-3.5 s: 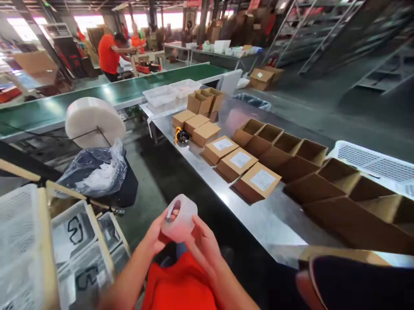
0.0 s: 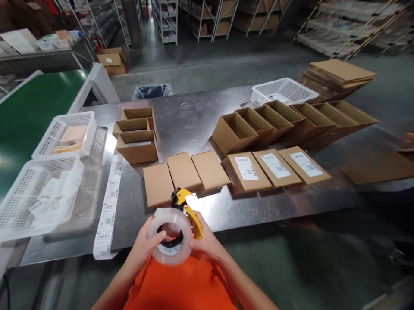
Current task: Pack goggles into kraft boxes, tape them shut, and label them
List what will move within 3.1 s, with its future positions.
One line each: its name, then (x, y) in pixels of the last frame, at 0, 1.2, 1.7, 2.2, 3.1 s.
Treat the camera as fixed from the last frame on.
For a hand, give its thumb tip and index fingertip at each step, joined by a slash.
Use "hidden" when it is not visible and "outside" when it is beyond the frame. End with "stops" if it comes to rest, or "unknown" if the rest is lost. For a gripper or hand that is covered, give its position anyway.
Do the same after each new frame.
clear tape roll: (169, 236) (172, 225) (167, 222) (161, 220) (171, 213)
yellow tape dispenser: (186, 212) hidden (188, 238) (182, 236) (174, 232)
left hand: (167, 230)/(165, 221) (168, 233)/(166, 207) (164, 208)/(161, 217) (163, 242)/(162, 252) (124, 227)/(118, 246)

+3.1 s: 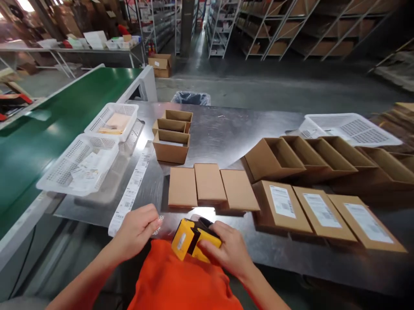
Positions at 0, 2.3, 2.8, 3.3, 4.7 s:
clear tape roll: (199, 220) hidden hidden (232, 235) (241, 228)
yellow tape dispenser: (194, 240) (188, 263) (206, 259) (223, 241) (230, 232)
closed kraft box: (182, 188) (182, 188) (182, 188) (182, 188) (189, 174)
closed kraft box: (210, 183) (210, 183) (210, 183) (210, 183) (217, 177)
right hand: (200, 237)/(209, 239) (179, 261)/(197, 264) (201, 259)/(216, 259) (233, 252)/(230, 244) (175, 190)/(187, 174)

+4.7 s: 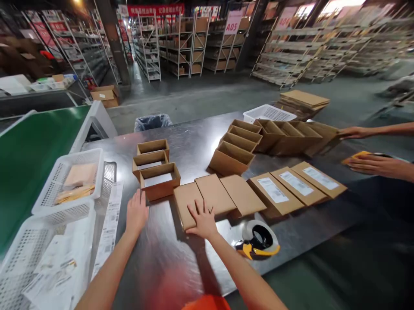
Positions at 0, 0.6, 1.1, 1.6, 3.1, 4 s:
clear tape roll: (260, 237) (260, 237) (260, 237) (260, 237) (222, 305) hidden
yellow tape dispenser: (255, 247) (255, 247) (255, 247) (255, 247) (218, 279) (169, 307)
small kraft box: (160, 182) (139, 259) (161, 303) (164, 292) (168, 296) (165, 282)
left hand: (145, 207)/(144, 194) (116, 302)/(128, 291) (137, 304)/(130, 266) outside/(139, 301) outside/(159, 300) (140, 296)/outside
right hand: (185, 232)/(187, 206) (184, 248)/(179, 235) (175, 309)/(178, 261) (180, 286)/(180, 288) (229, 282)/(222, 281) (173, 290)/(189, 302)

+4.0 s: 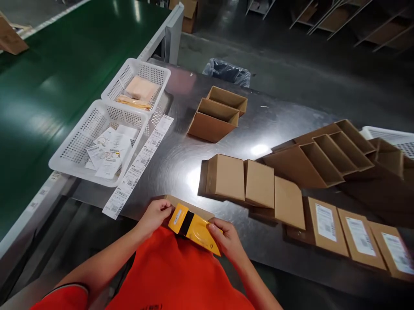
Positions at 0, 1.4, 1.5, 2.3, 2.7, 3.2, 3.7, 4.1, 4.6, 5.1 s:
clear tape roll: hidden hidden hidden hidden hidden hidden (270, 259) (237, 252) hidden hidden
yellow tape dispenser: (193, 227) (188, 227) (189, 228) (229, 238) (239, 247) (239, 242) (255, 245) (220, 235) (224, 231) (206, 219)
small kraft box: (186, 211) (178, 213) (178, 212) (196, 224) (191, 223) (217, 243) (225, 238) (174, 217) (175, 217) (185, 222)
left hand: (179, 207)/(171, 214) (162, 229)/(163, 198) (163, 230)/(164, 194) (183, 232)/(198, 204) (200, 240)/(217, 215) (202, 258)/(248, 251) (210, 253)/(233, 224) (165, 225)/(176, 207) (160, 224)/(170, 207) (169, 227)/(183, 209)
right hand: (207, 223)/(211, 237) (200, 220)/(203, 234) (200, 220)/(203, 234) (234, 235)/(239, 237) (244, 244)/(248, 246) (245, 239)/(253, 246) (258, 237)/(264, 243) (227, 226)/(235, 233) (223, 222)/(227, 231) (202, 230)/(204, 230)

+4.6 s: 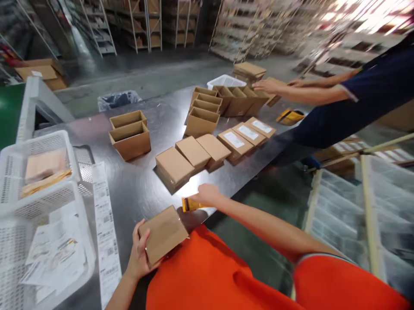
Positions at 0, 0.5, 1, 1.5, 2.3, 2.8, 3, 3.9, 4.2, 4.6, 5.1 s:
yellow tape dispenser: (195, 203) (185, 208) (232, 189) (218, 178) (216, 183) (216, 183) (216, 183) (216, 183) (212, 182) (211, 203) (180, 228)
small kraft box: (163, 235) (169, 231) (155, 182) (152, 173) stops
small kraft box: (131, 141) (131, 141) (131, 141) (131, 141) (161, 225) (176, 232) (175, 232) (172, 229) (172, 229) (173, 228) (166, 223)
left hand: (159, 256)/(150, 233) (164, 249)/(156, 224) (150, 175)/(140, 176) (144, 153)/(131, 144) (154, 252)/(163, 248) (154, 241)/(147, 226) (162, 232)/(140, 219) (171, 251)/(164, 222) (168, 251)/(168, 226) (171, 250)/(168, 226) (142, 235)/(145, 231)
right hand: (190, 199)/(197, 201) (189, 219)/(190, 217) (235, 189)/(235, 194) (218, 185)/(219, 185) (192, 194)/(183, 189) (187, 218)/(181, 203) (184, 219)/(181, 197) (182, 219)/(177, 202) (206, 193)/(209, 184) (221, 202)/(218, 203) (188, 209)/(194, 218)

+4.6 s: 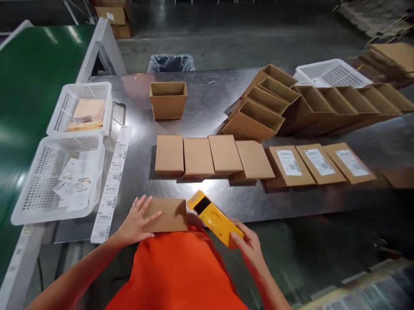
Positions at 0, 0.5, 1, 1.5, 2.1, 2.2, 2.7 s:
yellow tape dispenser: (213, 218) (169, 223) (167, 222) (162, 220) (161, 221) (162, 221) (218, 220)
small kraft box: (164, 215) (158, 210) (152, 208) (143, 210) (154, 210) (155, 210) (162, 215)
left hand: (153, 233)/(160, 213) (133, 209)/(138, 205) (138, 209)/(138, 218) (127, 209)/(128, 214) (149, 228)/(142, 208) (151, 235)/(140, 206) (145, 232)/(146, 201)
right hand: (225, 228)/(222, 225) (182, 215)/(186, 224) (172, 214)/(184, 224) (159, 212)/(172, 223) (158, 213)/(171, 224) (160, 212)/(173, 223) (217, 215)/(229, 222)

